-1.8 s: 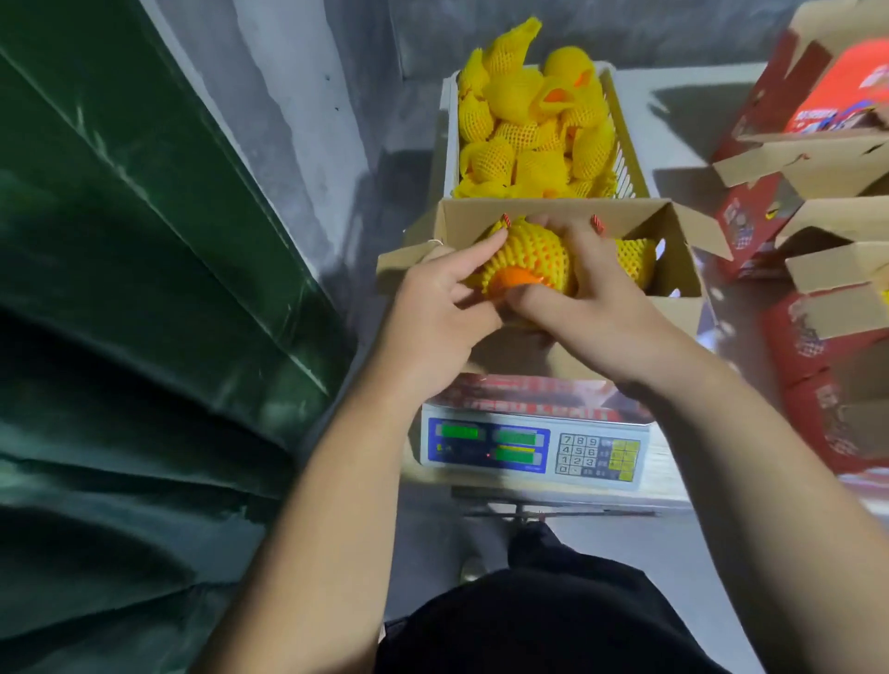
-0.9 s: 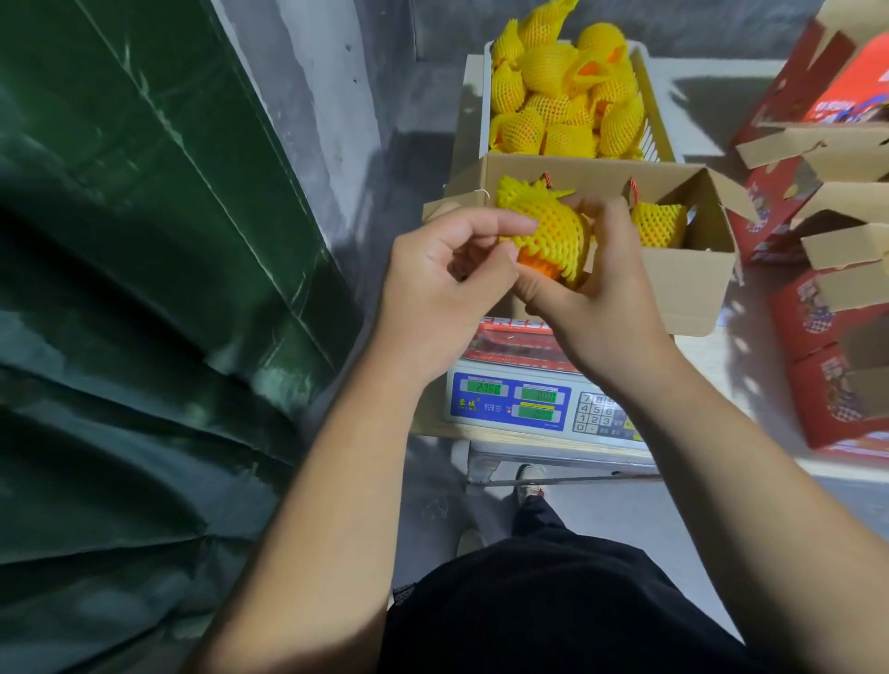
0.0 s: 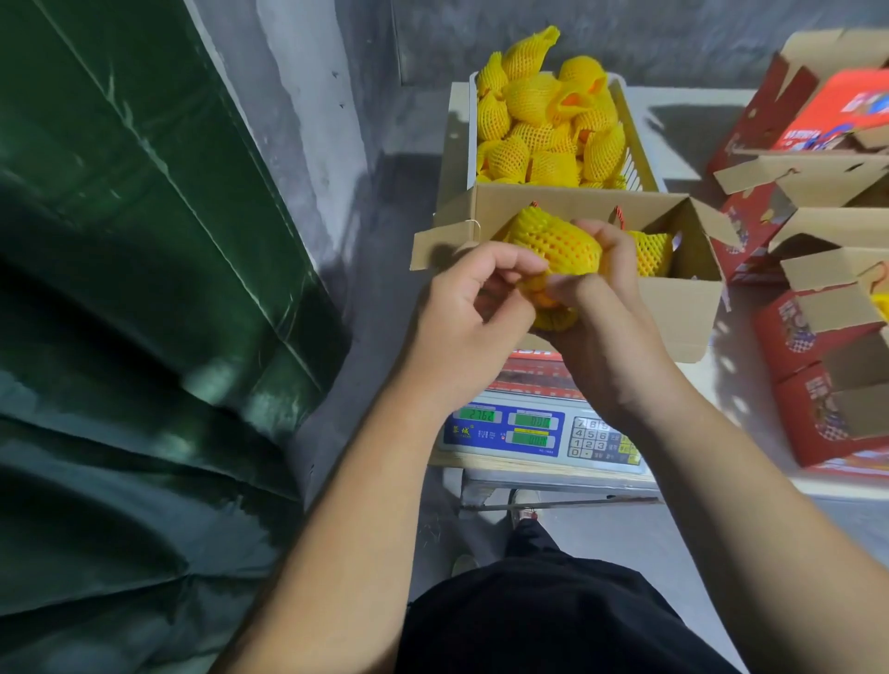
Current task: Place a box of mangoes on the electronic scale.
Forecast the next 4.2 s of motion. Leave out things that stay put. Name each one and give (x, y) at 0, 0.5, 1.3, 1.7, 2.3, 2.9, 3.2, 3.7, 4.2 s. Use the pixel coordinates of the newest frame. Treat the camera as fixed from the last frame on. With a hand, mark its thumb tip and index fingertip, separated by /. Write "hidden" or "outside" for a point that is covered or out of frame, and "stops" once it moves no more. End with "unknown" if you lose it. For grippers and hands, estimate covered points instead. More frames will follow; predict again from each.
mango in yellow foam net: (553, 257) (581, 232) stops
mango in yellow foam net: hidden hidden hidden hidden hidden hidden hidden (521, 147) (542, 239)
mango in yellow foam net: hidden hidden hidden hidden hidden (588, 201) (597, 210) (606, 190) (682, 116)
left hand: (517, 298)/(538, 269) (483, 289)/(507, 247) (509, 285)/(529, 257) (526, 260)/(543, 236) (577, 148)/(584, 141) (517, 208)/(490, 216) (520, 220)/(497, 192) (545, 166)/(504, 134) (536, 182)/(501, 157)
right hand: (545, 278)/(565, 232) (588, 193)/(667, 103) (554, 272)/(552, 236) (564, 252)/(555, 225) (611, 171)/(595, 160) (577, 214)/(570, 208) (611, 230)/(602, 224) (596, 207)/(602, 187) (679, 62)/(679, 71)

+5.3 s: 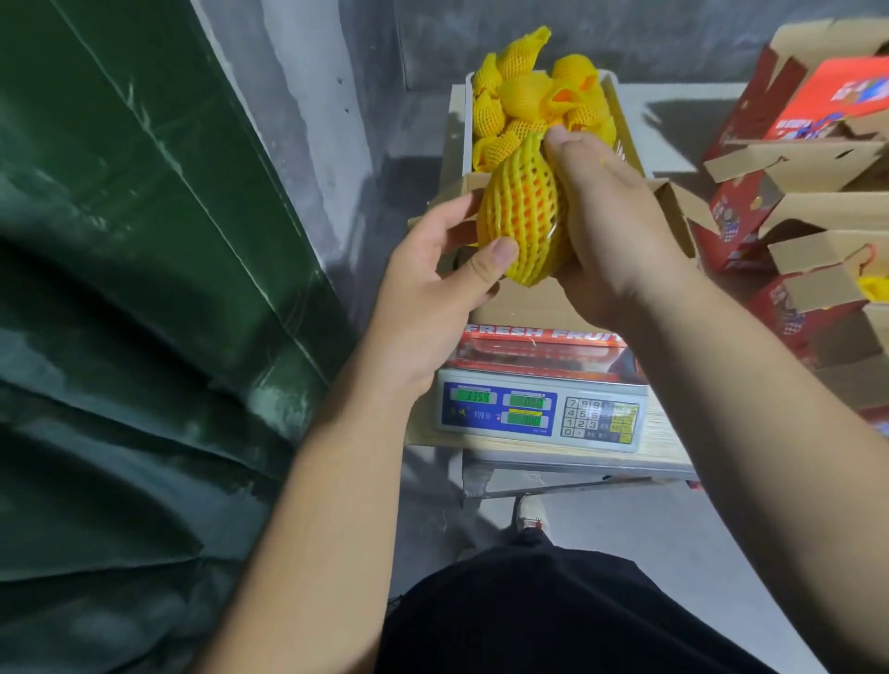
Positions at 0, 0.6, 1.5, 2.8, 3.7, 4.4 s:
mango in yellow foam net: (524, 215) (517, 196) (499, 210) stops
mango in yellow foam net: (561, 100) (561, 100) (561, 100) (561, 100) (569, 81) (560, 112)
left hand: (515, 232)/(489, 189) (484, 292)/(494, 333) (449, 257)/(466, 238) (540, 174)/(557, 162) (582, 98)/(582, 63) (579, 118)/(560, 106)
right hand: (553, 129)/(521, 147) (489, 184)/(526, 156) (460, 265)/(454, 229) (562, 160)/(550, 153) (591, 162)/(600, 116) (592, 145)/(601, 140)

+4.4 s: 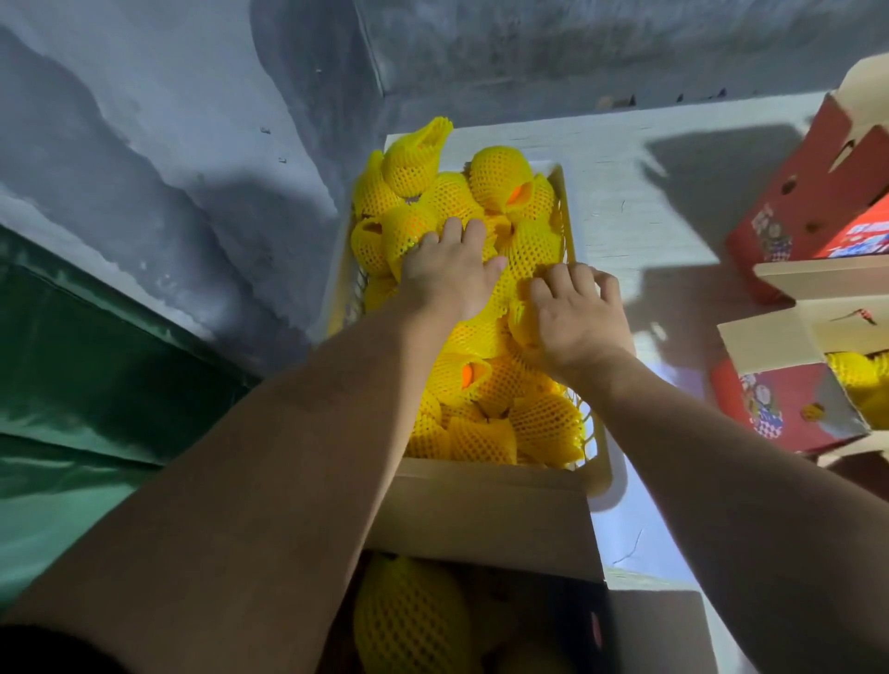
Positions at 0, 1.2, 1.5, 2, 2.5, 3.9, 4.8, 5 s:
mango in yellow foam net: (479, 243) outside outside outside (411, 664) outside stops
mango in yellow foam net: (531, 317) outside outside outside outside outside outside outside
left hand: (502, 265)/(476, 237) outside/(58, 620) outside outside outside/(279, 642) outside outside outside
right hand: (523, 313)/(540, 297) outside outside outside outside outside outside outside

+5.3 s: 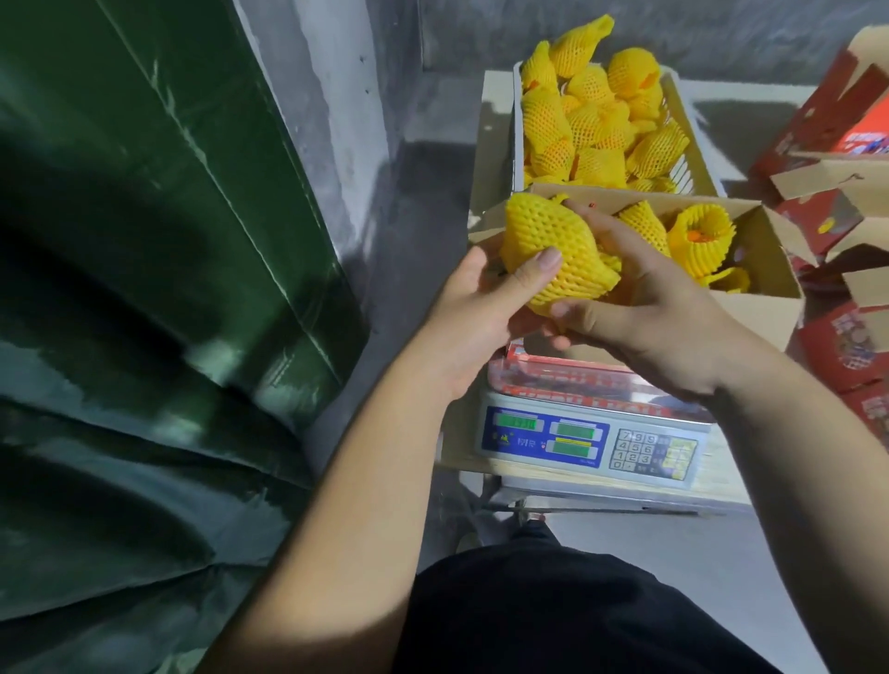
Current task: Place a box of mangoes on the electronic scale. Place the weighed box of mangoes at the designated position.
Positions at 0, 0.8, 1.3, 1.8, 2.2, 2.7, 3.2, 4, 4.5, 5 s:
open cardboard fruit box: (646, 281) (646, 281) (646, 281) (646, 281) (646, 281) (646, 281) (652, 279) (649, 278) (746, 332) outside
mango in yellow foam net: (556, 253) (588, 268) (624, 257) (611, 256) stops
left hand: (556, 260)/(532, 251) (589, 283)/(564, 272) (568, 274)/(577, 252) (567, 290)/(578, 284) (555, 303)/(564, 289) (551, 290)/(562, 278) (568, 253)/(538, 214) (535, 250)/(540, 268) (592, 276)/(606, 289) (862, 341)/(881, 372)
right hand: (553, 313)/(556, 218) (587, 317)/(603, 239) (619, 282)/(615, 226) (581, 304)/(569, 261) (588, 315)/(573, 277) (601, 292)/(589, 261) (736, 270)/(762, 240) (757, 269)/(770, 277) outside/(880, 367) outside

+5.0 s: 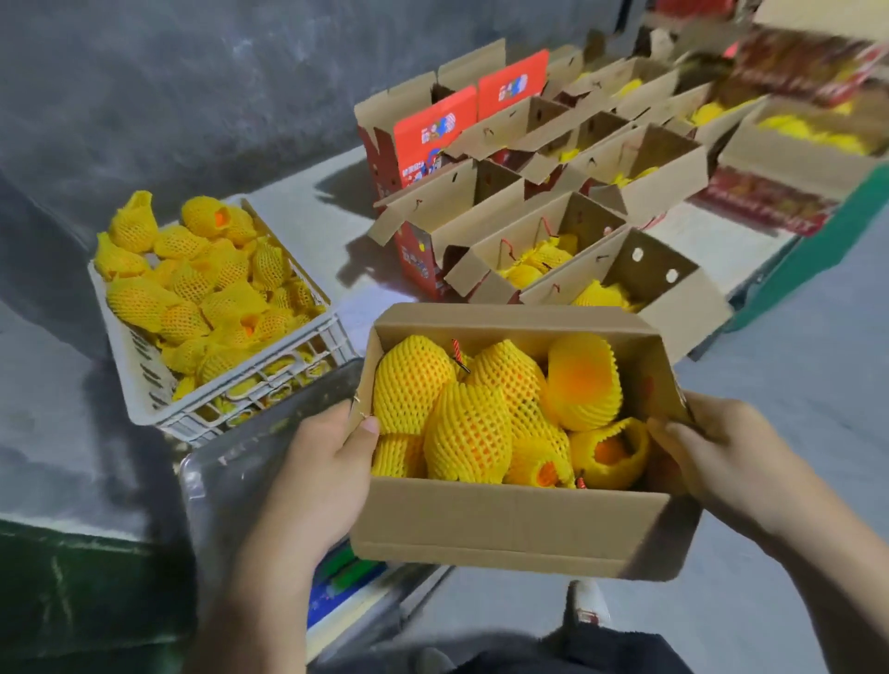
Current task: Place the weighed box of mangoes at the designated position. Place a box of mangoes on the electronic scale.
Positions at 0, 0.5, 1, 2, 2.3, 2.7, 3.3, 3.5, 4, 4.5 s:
open cardboard fruit box: (521, 442) (807, 374) outside (739, 229) (740, 225) (734, 227) stops
left hand: (370, 409)/(392, 425) (739, 284)/(737, 309) (819, 175)/(812, 194) (710, 147)/(701, 150) (722, 136)/(713, 136) (738, 151)/(717, 136) (736, 145)/(725, 146) (684, 170)/(686, 152) (630, 270)/(603, 273) (557, 361)/(546, 357)
right hand: (654, 421)/(656, 453) outside outside (833, 197)/(831, 197) (833, 183)/(822, 193) (840, 180)/(830, 192) (759, 126)/(746, 137) (719, 146)/(703, 153) (667, 230)/(641, 232) (654, 263)/(625, 256)

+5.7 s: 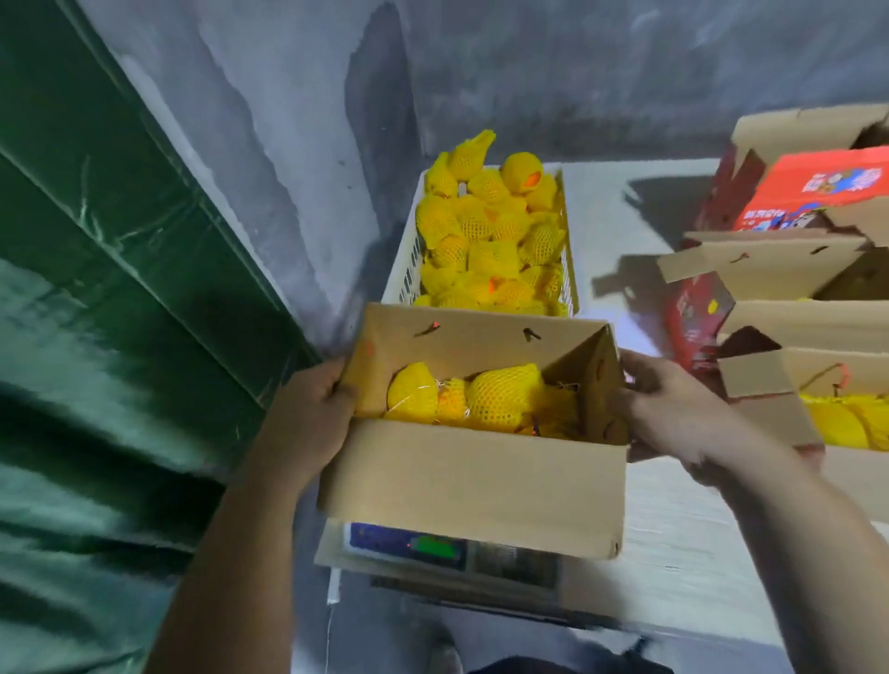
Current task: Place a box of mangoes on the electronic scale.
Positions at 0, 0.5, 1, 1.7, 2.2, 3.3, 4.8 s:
open cardboard fruit box: (479, 424) (468, 398) (467, 395) (483, 404) stops
mango in yellow foam net: (543, 242) (543, 242) (543, 242) (543, 242) (543, 242) (539, 251) (420, 383)
left hand: (355, 381)/(378, 381) (404, 431)/(365, 340) (368, 430)/(348, 364) (320, 456)/(334, 454) (355, 376)/(372, 371) (469, 306)/(467, 290) (379, 386)/(394, 356)
right hand: (593, 394)/(570, 374) (499, 473)/(527, 374) (494, 469)/(504, 426) (378, 463)/(375, 423) (432, 393)/(419, 359) (553, 255)/(540, 236) (386, 377)/(437, 345)

